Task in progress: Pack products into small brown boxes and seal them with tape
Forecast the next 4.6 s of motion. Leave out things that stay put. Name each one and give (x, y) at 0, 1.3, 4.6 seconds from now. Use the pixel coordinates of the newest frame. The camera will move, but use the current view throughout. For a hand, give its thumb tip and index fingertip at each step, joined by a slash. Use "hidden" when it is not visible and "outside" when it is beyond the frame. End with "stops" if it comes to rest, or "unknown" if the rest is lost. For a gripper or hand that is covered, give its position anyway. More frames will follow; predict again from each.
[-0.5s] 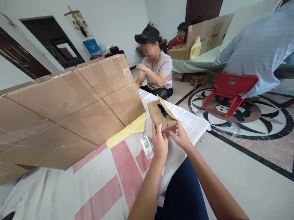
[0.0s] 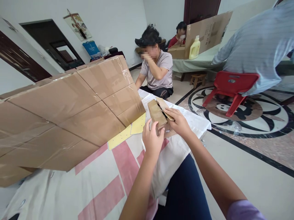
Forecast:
small brown cardboard box: (161, 116) (161, 121) outside
left hand: (162, 129)/(159, 124) (158, 122)/(160, 118) outside
right hand: (170, 119)/(162, 111) (167, 122)/(159, 116) outside

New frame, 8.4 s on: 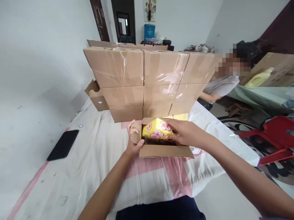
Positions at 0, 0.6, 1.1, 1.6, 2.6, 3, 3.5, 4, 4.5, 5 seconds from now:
long brown cardboard box with old tape: (161, 141) (161, 139) (162, 140) (163, 140) (161, 137) (160, 140) (166, 137) (169, 138) (165, 139) (165, 139)
yellow snack box: (158, 130) (163, 137) (164, 131) (159, 137) hidden hidden hidden hidden hidden hidden
small white tape dispenser: (196, 150) (196, 150) (196, 150) (196, 150) (196, 150) (196, 150) (196, 150) (194, 144) stops
right hand: (171, 136)/(167, 128) (179, 132)/(176, 127) (175, 135)/(173, 127) (174, 131)/(170, 125) (182, 138)/(186, 127) (181, 138)/(182, 128) (201, 144)/(201, 141) (197, 145)/(195, 141) stops

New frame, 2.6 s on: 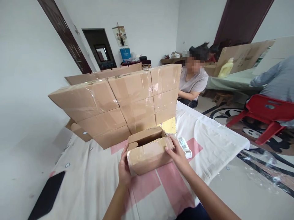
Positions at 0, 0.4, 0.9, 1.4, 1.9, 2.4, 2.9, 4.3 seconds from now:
long brown cardboard box with old tape: (149, 152) (149, 155) (154, 151) (155, 151) (152, 154) stops
right hand: (167, 148)/(169, 135) (167, 147)/(166, 136) (189, 147)/(189, 143) (187, 149)/(185, 144) (188, 149)/(186, 144) (188, 149)/(185, 144) (188, 150)/(185, 145) (182, 134)/(179, 137)

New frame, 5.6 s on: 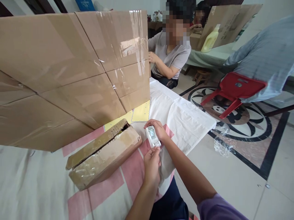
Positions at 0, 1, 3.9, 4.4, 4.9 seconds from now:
left hand: (161, 146)/(159, 152) (161, 145)/(159, 150) (147, 167)/(146, 166) (147, 168)/(147, 167) (151, 179)/(153, 175)

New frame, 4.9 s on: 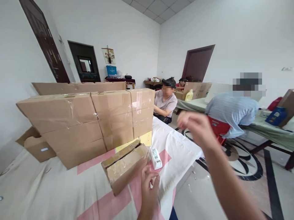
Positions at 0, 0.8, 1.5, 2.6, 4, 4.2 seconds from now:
left hand: (159, 176)/(159, 179) (129, 188)/(129, 184) (117, 178)/(120, 163) (117, 180)/(122, 166) (118, 181)/(122, 168) (116, 183)/(120, 170)
right hand: (180, 121)/(175, 128) (128, 188)/(128, 190) (141, 161)/(142, 168) (129, 158)/(130, 157) (141, 159)/(141, 147) (141, 162)/(137, 143)

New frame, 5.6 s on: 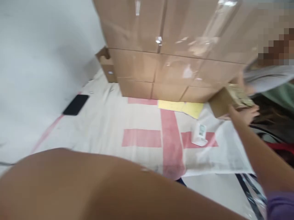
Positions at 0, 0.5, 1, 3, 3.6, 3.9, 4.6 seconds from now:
brown cardboard box with white label: (107, 66) (107, 66) (112, 63) hidden hidden (180, 123) hidden
red snack bag: hidden (113, 71) (126, 72) hidden hidden (167, 159) (161, 115)
right hand: (230, 104)/(259, 106) (166, 93)/(167, 88) (116, 76)/(123, 72) unknown

